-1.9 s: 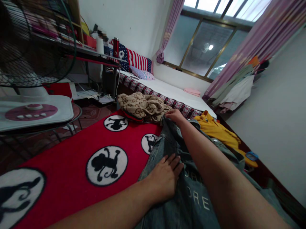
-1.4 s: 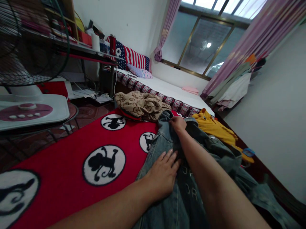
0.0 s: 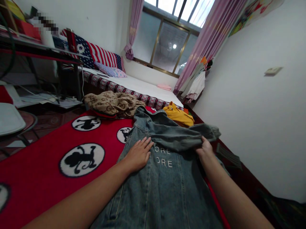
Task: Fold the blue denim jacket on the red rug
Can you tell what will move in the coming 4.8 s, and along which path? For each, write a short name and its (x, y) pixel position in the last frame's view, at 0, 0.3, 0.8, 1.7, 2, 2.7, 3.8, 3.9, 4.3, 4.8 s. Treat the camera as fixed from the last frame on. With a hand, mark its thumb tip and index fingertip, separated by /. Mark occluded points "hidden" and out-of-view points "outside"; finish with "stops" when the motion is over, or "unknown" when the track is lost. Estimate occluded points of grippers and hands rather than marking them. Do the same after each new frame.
blue denim jacket: (161, 165) (159, 166) (156, 174) (157, 175) (157, 172) (159, 162) (156, 169) (155, 170) (162, 156) (156, 166)
left hand: (150, 152)/(154, 143) (149, 146)/(151, 136) (133, 128)/(136, 128) (147, 147)/(139, 147) (144, 135)/(139, 138) (133, 145)/(131, 144) (134, 153)/(131, 149) (138, 144)/(135, 141) (146, 113)/(143, 109) (144, 117)/(145, 113)

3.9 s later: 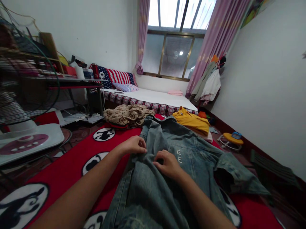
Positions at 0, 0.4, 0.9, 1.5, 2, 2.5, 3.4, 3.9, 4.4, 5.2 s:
blue denim jacket: (165, 179) (173, 164) (166, 176) (166, 176) (166, 177) (167, 178) (162, 178) (166, 178) (164, 192) (160, 192)
left hand: (146, 151)/(144, 149) (154, 121)/(151, 117) (152, 125)/(153, 121) (155, 152)/(154, 153) (124, 212)/(149, 206) outside (160, 156)/(160, 141) (161, 156)/(160, 142) (157, 151)/(164, 143) (152, 152)/(158, 143)
right hand: (153, 163)/(154, 163) (149, 167)/(151, 171) (160, 152)/(159, 150) (173, 148)/(170, 147) (172, 149)/(169, 148) (172, 149)/(169, 148) (163, 150)/(163, 143) (223, 176)/(225, 161) (197, 95)/(192, 89) outside/(215, 202)

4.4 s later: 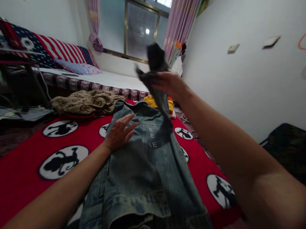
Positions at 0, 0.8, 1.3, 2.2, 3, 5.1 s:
blue denim jacket: (141, 159) (139, 162) (138, 159) (131, 150) (132, 142) (126, 154)
left hand: (132, 132)/(137, 124) (127, 135)/(132, 126) (113, 105)/(122, 99) (142, 133)/(143, 126) (145, 139)/(148, 127) unknown
right hand: (160, 75)/(156, 70) (177, 170)/(176, 155) (172, 154)/(165, 156) (138, 139)/(135, 142) (137, 106)/(137, 106) (125, 132)/(129, 124)

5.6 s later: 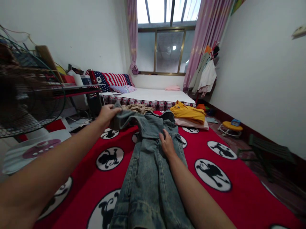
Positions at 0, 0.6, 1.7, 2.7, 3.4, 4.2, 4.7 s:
blue denim jacket: (154, 164) (160, 166) (160, 159) (161, 152) (158, 166) (157, 162) (163, 127)
right hand: (160, 133)/(162, 129) (176, 131)/(173, 132) (179, 128)/(177, 129) (169, 124)/(168, 124) (170, 167)/(160, 160) (194, 194)/(175, 171) (177, 125)/(177, 123)

